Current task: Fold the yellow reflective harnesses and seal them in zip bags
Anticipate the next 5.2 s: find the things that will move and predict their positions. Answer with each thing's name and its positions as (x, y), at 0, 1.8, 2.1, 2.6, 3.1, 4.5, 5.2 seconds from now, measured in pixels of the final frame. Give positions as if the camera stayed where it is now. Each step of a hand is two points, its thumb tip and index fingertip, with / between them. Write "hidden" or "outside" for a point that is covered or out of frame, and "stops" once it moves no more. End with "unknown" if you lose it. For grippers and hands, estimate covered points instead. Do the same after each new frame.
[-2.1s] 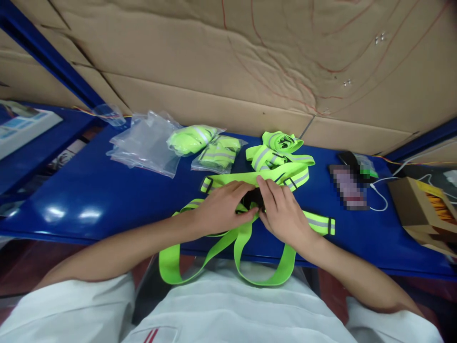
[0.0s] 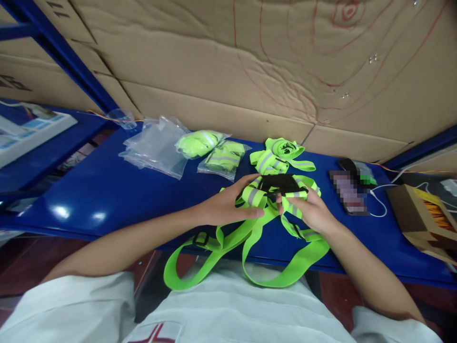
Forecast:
yellow reflective harness: (268, 202) (265, 206) (266, 208) (259, 215) (265, 211) (276, 208) (282, 201)
left hand: (263, 214)/(264, 177) (272, 219)/(269, 208) (275, 223)/(272, 197) (270, 228)/(273, 213) (275, 241)/(277, 234) (264, 244)/(269, 238) (277, 218)/(275, 195)
right hand: (283, 196)/(279, 195) (272, 203)/(261, 210) (269, 201)/(254, 197) (266, 220)/(260, 188) (276, 188)/(268, 202) (299, 188)/(294, 205) (293, 195)/(305, 211)

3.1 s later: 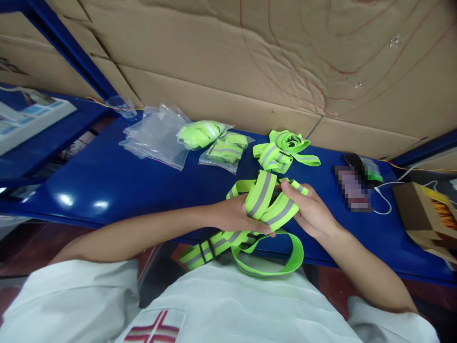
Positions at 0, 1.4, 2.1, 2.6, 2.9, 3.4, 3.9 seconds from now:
yellow reflective harness: (268, 205) (279, 202) (286, 195) (280, 199) (281, 204) (275, 210) (268, 206)
left hand: (277, 234)/(279, 228) (266, 237)/(271, 231) (280, 212)/(278, 188) (278, 230)/(280, 210) (276, 239)/(280, 233) (272, 242)/(268, 243) (275, 237)/(271, 230)
right hand: (280, 181)/(270, 195) (304, 182)/(297, 199) (297, 189)/(309, 205) (295, 184)/(295, 200) (295, 187)/(294, 199) (286, 183)/(271, 193) (260, 225)/(262, 191)

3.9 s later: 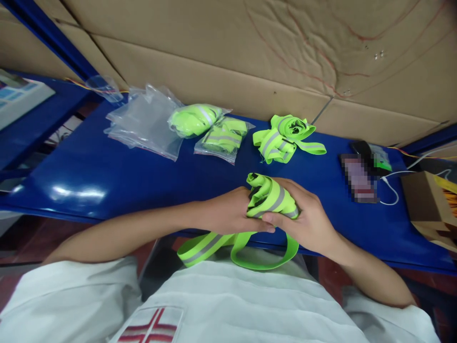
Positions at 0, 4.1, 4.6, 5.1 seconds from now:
yellow reflective harness: (270, 200) hidden (329, 116) (309, 120)
left hand: (277, 233)/(273, 225) (348, 169)/(356, 81) (326, 197)/(352, 172) (312, 174)/(300, 174)

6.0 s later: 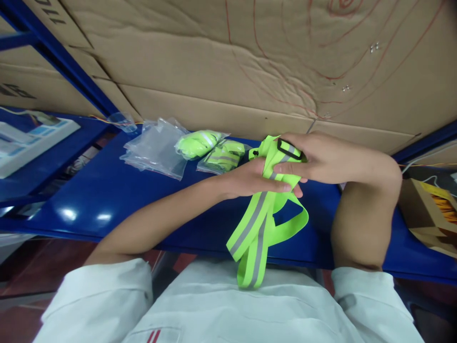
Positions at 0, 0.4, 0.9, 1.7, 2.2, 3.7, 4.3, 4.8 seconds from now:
yellow reflective harness: (275, 176) (288, 167) (281, 145) (282, 143) (298, 139) (279, 145) (296, 134) (281, 140)
left hand: (299, 193)/(304, 187) (299, 202)/(299, 195) (293, 182)/(302, 177) (294, 196)/(294, 188) unknown
right hand: (272, 173)/(283, 168) (288, 152)/(280, 138) (281, 129)/(273, 100) (289, 128)/(280, 91) (309, 108)/(296, 115) (274, 160)/(266, 122) (300, 130)/(287, 113) (289, 115)/(275, 111)

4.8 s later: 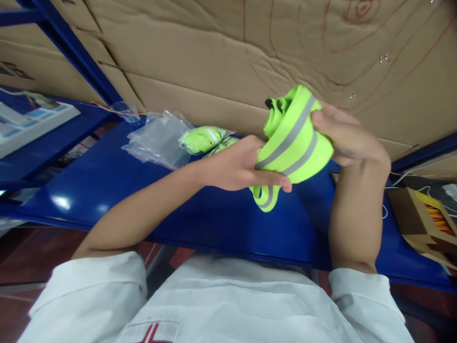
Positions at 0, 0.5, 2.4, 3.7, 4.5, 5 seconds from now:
yellow reflective harness: (293, 141) (274, 150) (268, 112) (299, 185) (294, 194) (304, 186)
clear zip bag: hidden hidden hidden hidden (236, 199) (247, 206)
left hand: (293, 186)/(290, 190) (283, 175)/(286, 169) unknown
right hand: (303, 118)/(286, 113) (267, 168)/(260, 130) (275, 107)/(268, 103) (292, 188)/(293, 174) (292, 199)/(292, 180) (302, 190)/(303, 175)

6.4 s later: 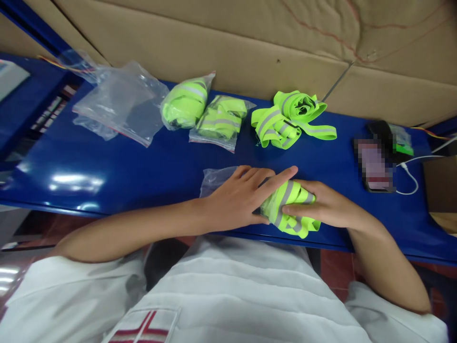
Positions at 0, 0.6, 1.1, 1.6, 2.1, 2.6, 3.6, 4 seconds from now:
yellow reflective harness: (289, 207) (293, 212) (290, 208) (285, 211) (289, 208) (283, 196) (283, 187) (281, 189)
clear zip bag: (230, 187) (231, 188) (227, 183) (227, 183) (222, 183) (220, 183) (218, 177) (221, 179)
left hand: (269, 219)/(293, 170) (263, 221)/(281, 179) (270, 228)/(281, 179) (270, 230)/(281, 171) (270, 226)/(290, 173) (268, 219)/(288, 165) (266, 205)/(288, 164) (270, 209)/(290, 162)
right hand: (283, 211)/(280, 202) (281, 203)/(289, 208) (280, 195)/(289, 195) (284, 198)/(271, 184) (282, 188)/(295, 182) (277, 209)/(282, 172) (277, 208)/(290, 166) (269, 207)/(278, 174)

